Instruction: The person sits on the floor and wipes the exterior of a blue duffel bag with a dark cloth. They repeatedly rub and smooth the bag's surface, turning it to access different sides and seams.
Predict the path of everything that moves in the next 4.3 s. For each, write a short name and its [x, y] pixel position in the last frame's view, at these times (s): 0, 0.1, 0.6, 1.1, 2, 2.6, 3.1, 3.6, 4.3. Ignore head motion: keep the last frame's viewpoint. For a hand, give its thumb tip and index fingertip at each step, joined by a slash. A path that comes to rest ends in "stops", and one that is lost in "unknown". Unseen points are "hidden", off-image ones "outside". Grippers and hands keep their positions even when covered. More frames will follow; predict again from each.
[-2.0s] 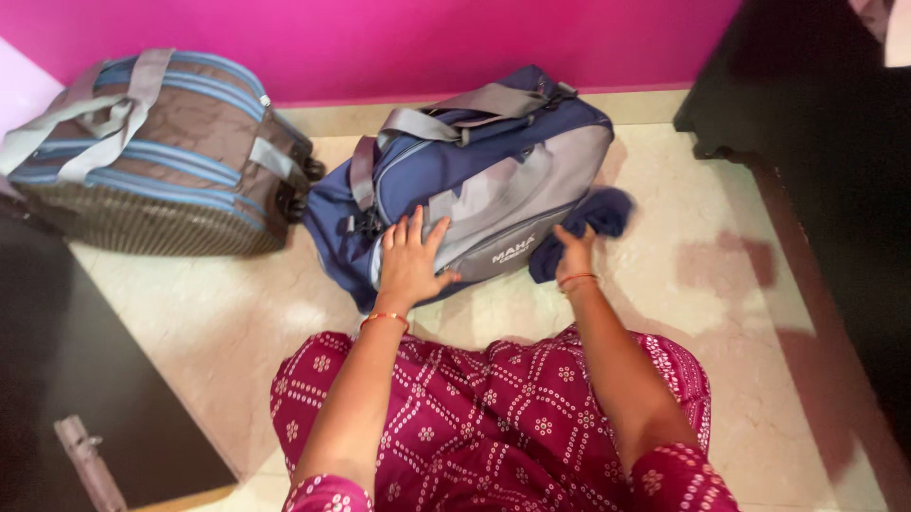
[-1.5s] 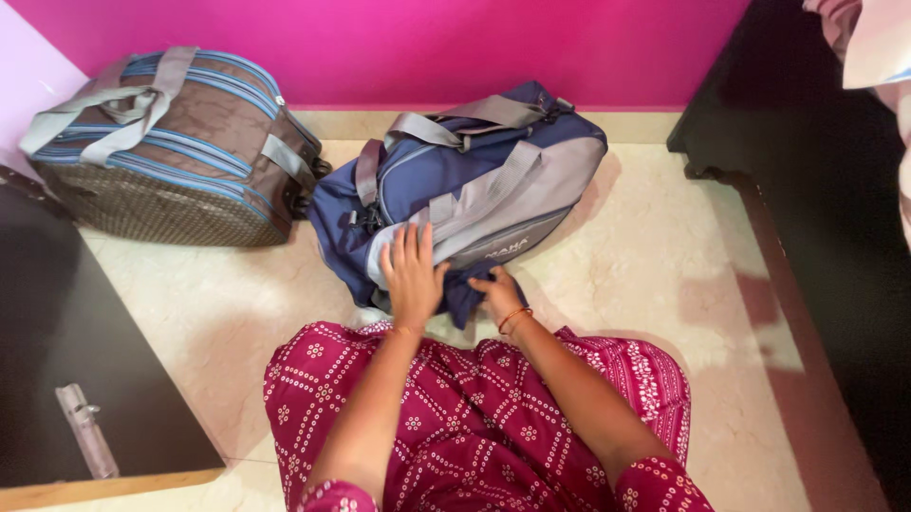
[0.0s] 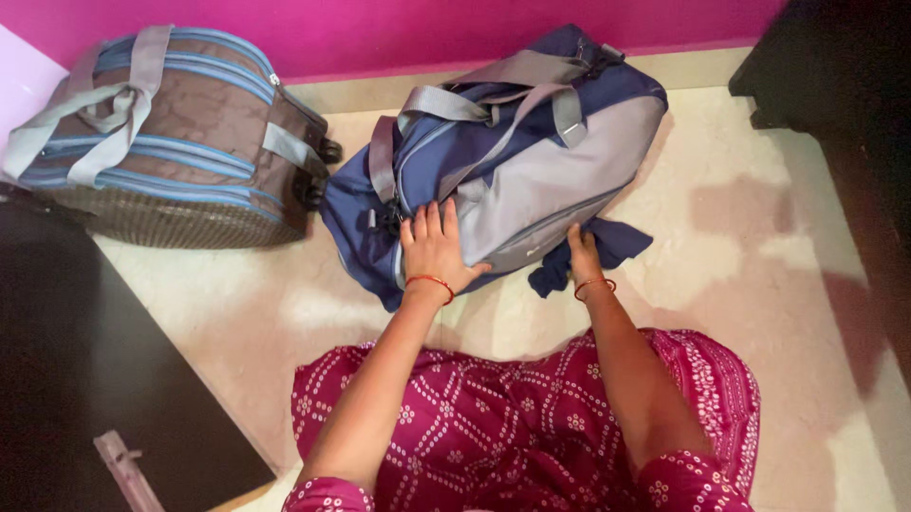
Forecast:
blue and gray duffel bag: [491, 164] [487, 164] [483, 174] [480, 213] [458, 184] [454, 162] [440, 161] stops
dark navy cloth: [595, 252] [592, 251] [583, 254] [630, 230] [582, 124] [633, 158] [554, 193] [603, 178] [627, 164]
left hand: [483, 266]/[443, 204] [489, 256]/[451, 205] [535, 229]/[506, 228] [557, 259]/[521, 264] [434, 124]/[407, 127] [405, 104]/[384, 112] [391, 93]/[366, 96] [401, 98]/[382, 109] [429, 121]/[391, 124]
right hand: [574, 228]/[571, 234] [574, 219]/[568, 223] [596, 225]/[581, 236] [640, 200]/[629, 219] [576, 190]/[576, 158] [633, 146]/[644, 127] [510, 204]/[546, 192] [620, 161]/[644, 146] [627, 143]/[633, 122]

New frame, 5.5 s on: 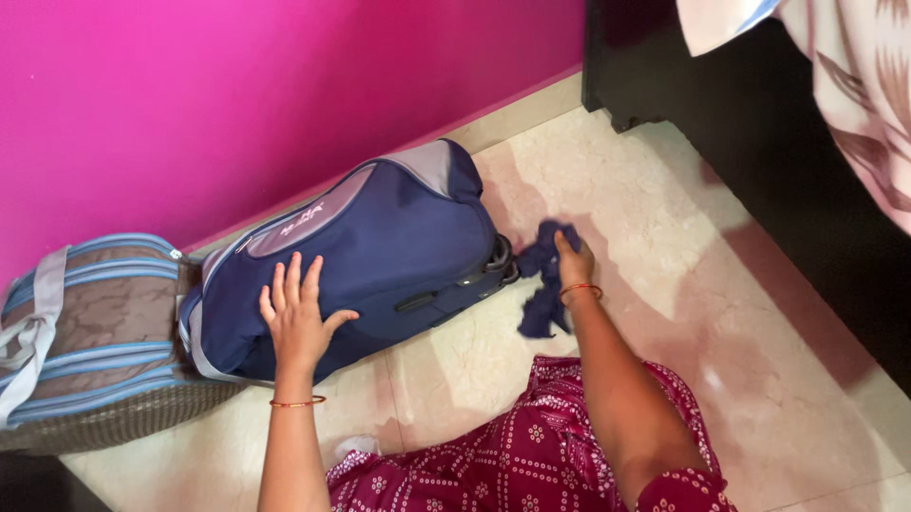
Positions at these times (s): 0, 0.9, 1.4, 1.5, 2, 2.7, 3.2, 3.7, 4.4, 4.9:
blue and gray duffel bag: [349, 263] [354, 264] [349, 265] [346, 272] [341, 281] [354, 279] [354, 283] [357, 281] [359, 273] [348, 276]
dark navy cloth: [547, 273] [512, 281] [451, 319] [438, 326] [361, 334] [322, 348] [266, 366] [375, 329] [268, 380] [471, 340]
left hand: [358, 313]/[316, 258] [364, 303]/[309, 252] [366, 311]/[308, 261] [378, 328]/[322, 277] [346, 335]/[329, 316] [311, 348]/[298, 320] [262, 378]/[203, 377] [396, 338]/[385, 317] [289, 373]/[261, 383] [477, 328]/[479, 314]
right hand: [558, 234]/[560, 234] [507, 277]/[526, 268] [427, 319]/[437, 309] [421, 317]/[425, 312] [406, 318]/[399, 302] [443, 298]/[428, 275] [444, 299]/[426, 271] [450, 296]/[429, 264] stops

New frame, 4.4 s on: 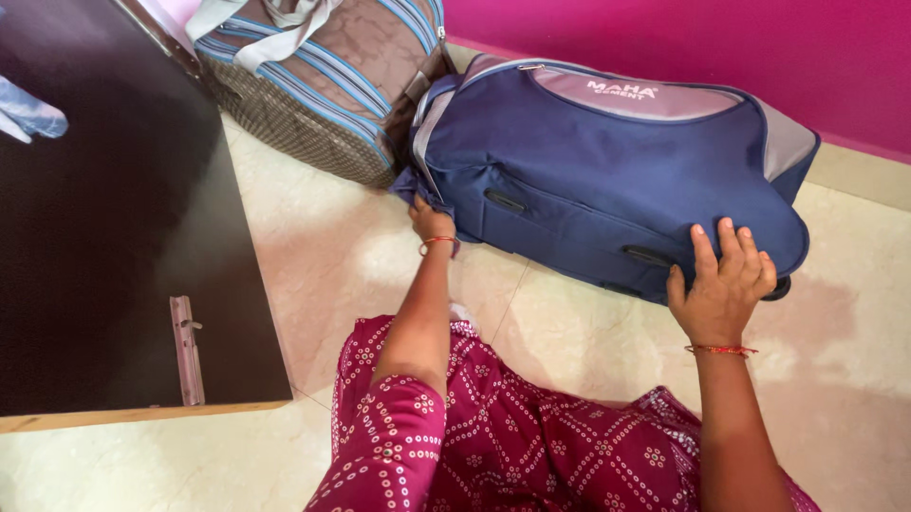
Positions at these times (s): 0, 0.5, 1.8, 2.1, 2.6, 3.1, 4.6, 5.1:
blue and gray duffel bag: [609, 178] [602, 172] [610, 167] [601, 171] [607, 167] [626, 176] [655, 187] [605, 213]
dark navy cloth: [417, 193] [603, 305] [831, 280] [661, 289] [739, 289] [795, 281] [654, 328] [746, 264]
left hand: [436, 202]/[411, 191] [620, 301]/[630, 291] [627, 239]/[643, 179] [627, 232]/[641, 173] [625, 229]/[638, 167] [629, 235]/[639, 171] [780, 282]/[753, 267] [748, 367]/[718, 366]
right hand: [677, 264]/[697, 231] [675, 272]/[700, 229] [797, 310]/[831, 280] [639, 303]/[651, 284] [757, 282]/[791, 259] [815, 278]/[846, 273] [669, 306]/[676, 292] [750, 259]/[756, 240]

